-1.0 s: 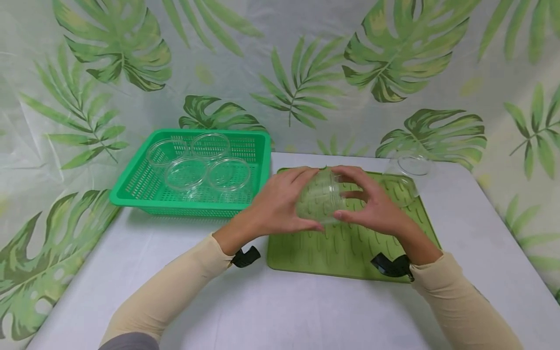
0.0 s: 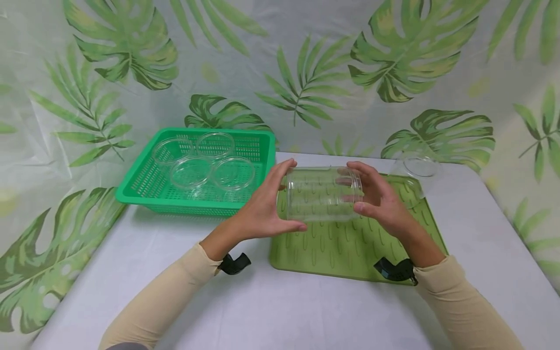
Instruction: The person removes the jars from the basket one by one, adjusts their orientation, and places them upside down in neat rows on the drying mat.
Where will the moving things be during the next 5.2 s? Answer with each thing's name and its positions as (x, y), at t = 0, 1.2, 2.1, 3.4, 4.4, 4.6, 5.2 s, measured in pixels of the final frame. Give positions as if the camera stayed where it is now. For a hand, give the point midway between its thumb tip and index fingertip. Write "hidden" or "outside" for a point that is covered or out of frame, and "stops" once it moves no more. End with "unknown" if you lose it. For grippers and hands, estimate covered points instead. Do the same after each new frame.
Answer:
clear plastic jar: (320, 193) (317, 193) (312, 195) (311, 190) (321, 181) (329, 182) (331, 179)
left hand: (306, 194) (313, 188) (307, 189) (311, 186) (326, 173) (332, 174) (337, 169)
right hand: (351, 182) (336, 205) (331, 205) (416, 243) (436, 265) (435, 266) (438, 262)

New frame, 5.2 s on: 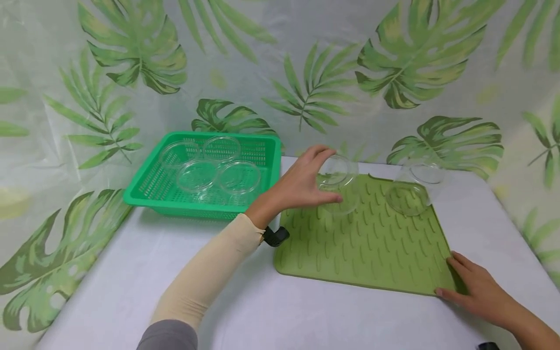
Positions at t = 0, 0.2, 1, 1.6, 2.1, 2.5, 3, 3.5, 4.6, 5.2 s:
clear plastic jar: (337, 184) (343, 181) (359, 185) (365, 184) stops
left hand: (342, 174) (347, 171) (365, 175) (368, 172) unknown

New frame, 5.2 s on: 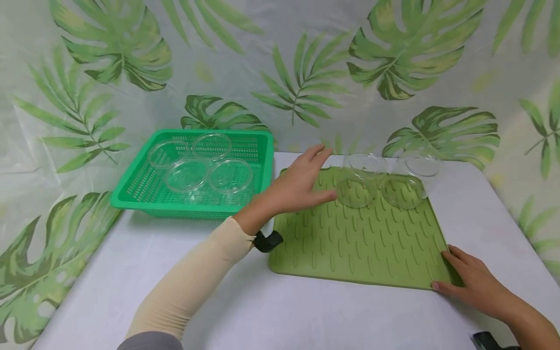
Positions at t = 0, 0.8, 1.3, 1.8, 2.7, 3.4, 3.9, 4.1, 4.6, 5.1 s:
clear plastic jar: (233, 186) (233, 186) (233, 186) (233, 186) (233, 184) (231, 173) (227, 164) (228, 163) (225, 153) (226, 151)
left hand: (338, 171) (242, 178) (232, 179) (240, 177) (239, 179) (232, 159) (229, 145) stops

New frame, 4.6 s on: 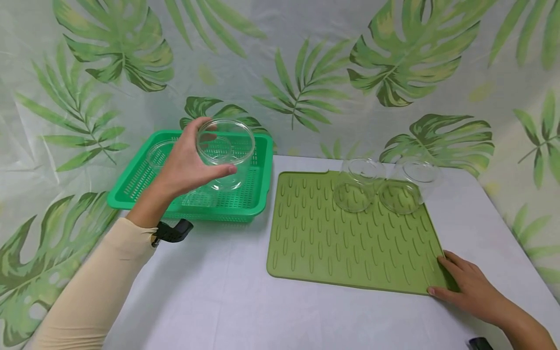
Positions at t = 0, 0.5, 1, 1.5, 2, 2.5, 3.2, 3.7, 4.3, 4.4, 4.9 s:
clear plastic jar: (226, 155) (226, 152) (227, 155) (228, 155) (229, 156) (227, 154) (228, 151) (234, 152) (268, 172) (277, 176) (298, 179)
left hand: (229, 143) (231, 144) (232, 147) (233, 147) (235, 146) (231, 145) (237, 148) (240, 150) (278, 170) (286, 173) (307, 176)

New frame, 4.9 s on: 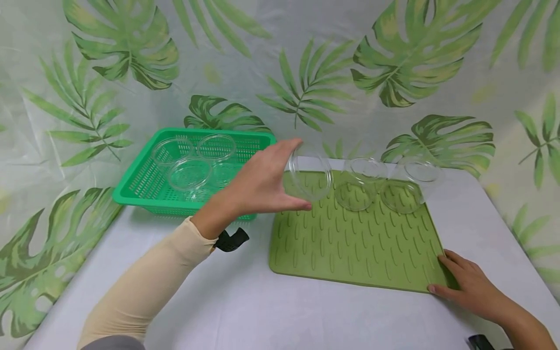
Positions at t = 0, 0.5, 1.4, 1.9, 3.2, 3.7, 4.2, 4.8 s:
clear plastic jar: (302, 176) (321, 190) (309, 193) (304, 193) (310, 198) (311, 201) (318, 201) (316, 202)
left hand: (311, 174) (329, 187) (318, 190) (311, 191) (317, 198) (318, 199) (327, 202) (324, 202)

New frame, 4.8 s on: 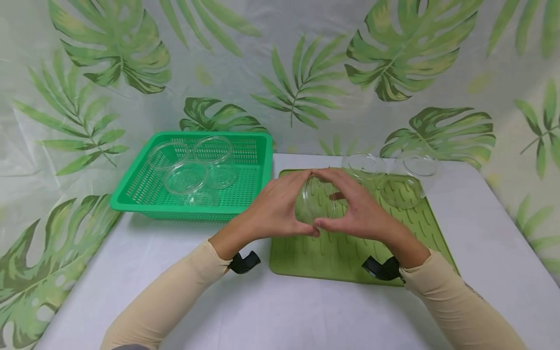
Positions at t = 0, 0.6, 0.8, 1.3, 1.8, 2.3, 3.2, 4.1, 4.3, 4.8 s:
clear plastic jar: (313, 201) (306, 202) (307, 199) (305, 194) (308, 196) (309, 198) (305, 200) (304, 199) (304, 198) (298, 194)
left hand: (322, 201) (309, 203) (304, 199) (289, 193) (290, 193) (290, 183) (286, 193) (293, 191) (294, 190) (291, 186)
right hand: (316, 196) (324, 197) (330, 194) (340, 188) (341, 189) (333, 199) (329, 202) (326, 207) (336, 212) (368, 242)

